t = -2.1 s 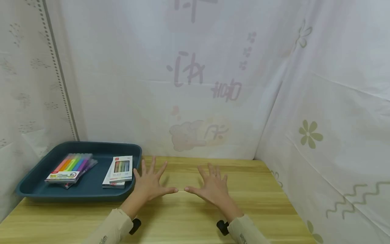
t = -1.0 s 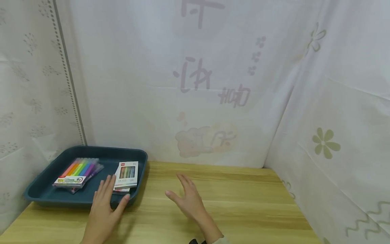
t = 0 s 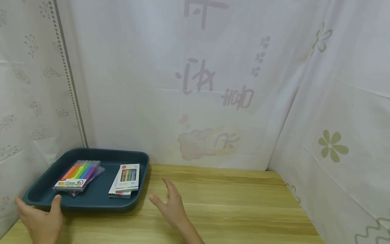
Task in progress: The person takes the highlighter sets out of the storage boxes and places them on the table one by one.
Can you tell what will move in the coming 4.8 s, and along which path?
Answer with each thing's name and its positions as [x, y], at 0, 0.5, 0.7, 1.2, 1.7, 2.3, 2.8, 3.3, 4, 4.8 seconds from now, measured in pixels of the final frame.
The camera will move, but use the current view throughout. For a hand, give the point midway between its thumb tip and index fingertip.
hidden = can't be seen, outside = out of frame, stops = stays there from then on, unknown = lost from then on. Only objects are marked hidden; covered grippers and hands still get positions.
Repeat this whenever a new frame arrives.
dark teal plastic tray: [91, 180] [91, 180] [91, 180] [92, 179] [93, 179] [92, 179] [92, 180] [93, 180] [93, 180] [106, 181]
left hand: [39, 199] [43, 202] [43, 203] [43, 200] [43, 199] [44, 199] [44, 199] [44, 199] [44, 198] [57, 198]
right hand: [164, 186] [152, 187] [149, 190] [145, 191] [143, 191] [144, 190] [144, 191] [144, 191] [144, 190] [159, 192]

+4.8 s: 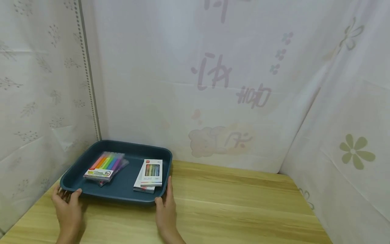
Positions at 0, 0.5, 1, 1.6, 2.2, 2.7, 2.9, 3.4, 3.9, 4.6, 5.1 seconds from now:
dark teal plastic tray: [120, 173] [119, 172] [120, 172] [120, 172] [123, 172] [130, 173] [130, 173] [139, 174] [146, 174] stops
left hand: [74, 186] [70, 182] [69, 180] [72, 180] [76, 180] [86, 180] [86, 180] [96, 182] [101, 181] [104, 175] [106, 175]
right hand: [170, 187] [170, 188] [171, 188] [171, 188] [174, 188] [182, 189] [182, 189] [192, 189] [198, 190] [197, 190] [195, 185]

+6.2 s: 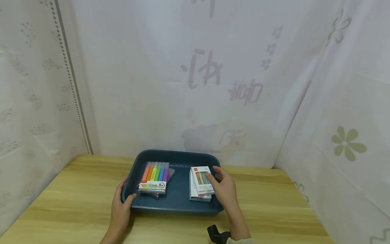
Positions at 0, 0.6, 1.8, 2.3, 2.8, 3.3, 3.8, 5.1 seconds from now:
white highlighter box with window: [203, 180] [203, 180] [205, 180] [204, 181] [203, 180] [205, 181] [204, 181] [224, 174]
right hand: [216, 171] [210, 175] [210, 180] [209, 180] [210, 180] [212, 178] [213, 177] [233, 171]

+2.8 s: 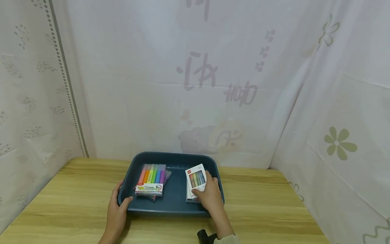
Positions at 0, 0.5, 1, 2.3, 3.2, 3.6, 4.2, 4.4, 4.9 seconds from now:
white highlighter box with window: [197, 179] [199, 179] [199, 177] [218, 172] [231, 173] [233, 174] [234, 178] [233, 179] [233, 183]
right hand: [207, 181] [209, 179] [210, 178] [229, 172] [242, 173] [245, 175] [247, 179] [245, 181] [245, 184]

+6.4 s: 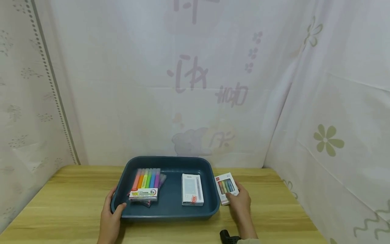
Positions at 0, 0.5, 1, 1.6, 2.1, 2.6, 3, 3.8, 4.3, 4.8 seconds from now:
right hand: [240, 189] [240, 189] [240, 191] [240, 191] [240, 192] [240, 192] [241, 193] [240, 185] [237, 179] [228, 177]

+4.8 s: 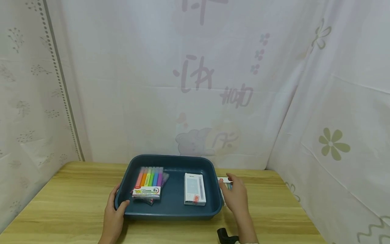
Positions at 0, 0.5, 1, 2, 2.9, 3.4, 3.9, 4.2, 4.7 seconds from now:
white highlighter box with printed back: [195, 188] [195, 188] [195, 188] [195, 188] [195, 188] [194, 188] [191, 189] [189, 189] [187, 189]
right hand: [231, 178] [224, 176] [213, 174] [205, 181] [202, 186] [201, 188] [199, 189] [198, 190] [196, 190]

